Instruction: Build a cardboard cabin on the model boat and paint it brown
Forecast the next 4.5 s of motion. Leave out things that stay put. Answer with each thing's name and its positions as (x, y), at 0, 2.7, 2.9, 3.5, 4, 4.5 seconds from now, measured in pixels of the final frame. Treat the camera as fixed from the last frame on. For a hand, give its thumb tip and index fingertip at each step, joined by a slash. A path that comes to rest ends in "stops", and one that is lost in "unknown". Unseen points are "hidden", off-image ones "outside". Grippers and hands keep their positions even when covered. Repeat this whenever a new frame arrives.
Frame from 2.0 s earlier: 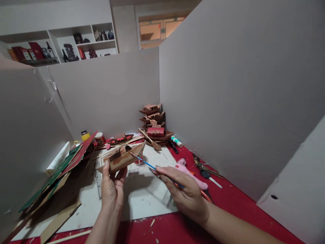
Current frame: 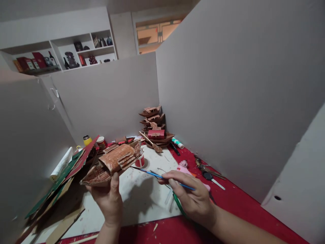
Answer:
brown cardboard model boat: (114, 163) (95, 182) (101, 177) (116, 164) (123, 161) (123, 160)
thin blue paintbrush: (162, 178) (146, 150) (150, 150) (181, 158) (173, 182) (174, 176)
left hand: (116, 171)/(94, 168) (86, 167)/(93, 161) unknown
right hand: (170, 182)/(163, 177) (144, 150)/(141, 149) (148, 150)/(145, 149) (189, 158)/(183, 156) (175, 189)/(172, 180) (175, 181)/(172, 173)

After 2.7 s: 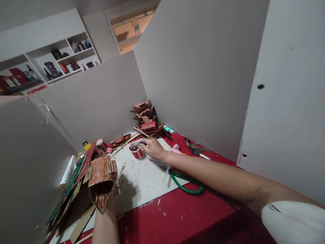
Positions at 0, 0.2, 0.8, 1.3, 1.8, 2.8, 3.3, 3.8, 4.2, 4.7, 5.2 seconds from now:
brown cardboard model boat: (102, 180) (106, 175) (117, 162) (123, 157) (123, 156) (129, 158) (124, 157) (128, 157) (127, 156) stops
thin blue paintbrush: (142, 143) (145, 142) (168, 142) (162, 162) (165, 158) (155, 164) (162, 154) (156, 161) (156, 160) (164, 150) (166, 145)
right hand: (140, 144)/(137, 143) (143, 143)/(140, 143) (173, 141)/(169, 141) (166, 168)/(160, 160) (167, 162)/(162, 156) (159, 168)/(153, 163) (166, 159)/(161, 153) (161, 165)/(154, 160) (161, 163)/(155, 158) (165, 153)/(161, 149) (167, 147)/(165, 145)

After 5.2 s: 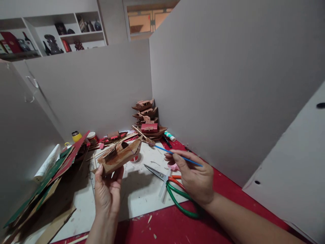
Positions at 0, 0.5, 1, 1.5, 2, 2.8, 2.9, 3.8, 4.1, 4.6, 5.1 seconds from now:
brown cardboard model boat: (118, 157) (120, 156) (124, 157) (129, 159) (121, 158) (122, 158) (122, 158) (89, 155) (90, 155) (99, 155) (115, 153)
thin blue paintbrush: (172, 153) (176, 148) (183, 154) (164, 177) (161, 167) (155, 175) (155, 176) (133, 145) (135, 142) (153, 138) (160, 143)
left hand: (102, 164)/(103, 161) (102, 164)/(103, 160) (106, 165)/(106, 160) (112, 166)/(112, 164) (106, 166)/(106, 163) (107, 167)/(108, 163) (105, 166)/(107, 163) (75, 165)/(75, 163) (76, 165)/(76, 163) (86, 163)/(85, 161) (99, 162)/(100, 159)
right hand: (172, 157)/(170, 153) (176, 153)/(174, 150) (182, 156)/(180, 152) (169, 183)/(165, 177) (166, 174)/(161, 167) (162, 180)/(156, 175) (161, 180)/(155, 176) (127, 143)/(128, 142) (135, 140)/(135, 140) (158, 136)/(162, 137) (170, 140)/(172, 141)

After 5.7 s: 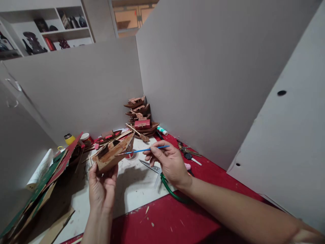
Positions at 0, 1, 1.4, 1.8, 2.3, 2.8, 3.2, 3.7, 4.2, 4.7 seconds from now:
thin blue paintbrush: (144, 150) (149, 150) (156, 141) (149, 155) (132, 175) (134, 174) (137, 170) (137, 169) (137, 169) (138, 161)
left hand: (97, 162)/(98, 159) (95, 164)/(96, 161) (96, 164)/(97, 161) (96, 164)/(97, 161) (104, 165)/(105, 162) (101, 165)/(101, 162) (103, 165)/(104, 161) stops
right hand: (152, 147)/(152, 148) (156, 150)/(155, 149) (160, 142)/(161, 140) (155, 161)/(153, 155) (141, 180)/(133, 177) (143, 180)/(136, 176) (144, 174)/(140, 171) (145, 172)/(141, 170) (145, 172)/(140, 170) (146, 164)/(143, 163)

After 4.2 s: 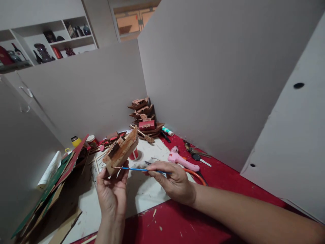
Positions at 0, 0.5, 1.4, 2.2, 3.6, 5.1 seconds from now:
brown cardboard model boat: (121, 152) (121, 150) (99, 154) (104, 155) (120, 153) (123, 154)
thin blue paintbrush: (142, 170) (144, 162) (130, 140) (150, 136) (139, 165) (139, 164)
left hand: (106, 167)/(109, 161) (108, 167)/(110, 162) (84, 169)/(87, 165) (91, 168)/(92, 165) (105, 167)/(106, 164) (107, 167)/(109, 165)
right hand: (150, 173)/(146, 171) (152, 165)/(148, 163) (126, 142)/(129, 143) (153, 132)/(154, 134) (145, 164)/(143, 163) (145, 165)/(143, 164)

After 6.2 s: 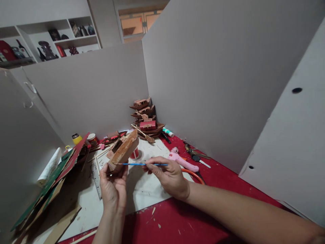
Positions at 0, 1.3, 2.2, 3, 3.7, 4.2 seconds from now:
thin blue paintbrush: (142, 164) (148, 156) (146, 162) (151, 152) (141, 171) (145, 162)
right hand: (148, 164)/(145, 164) (154, 161)/(150, 156) (153, 166)/(149, 163) (155, 157)/(151, 153) (150, 176)/(143, 172) (152, 167)/(147, 164)

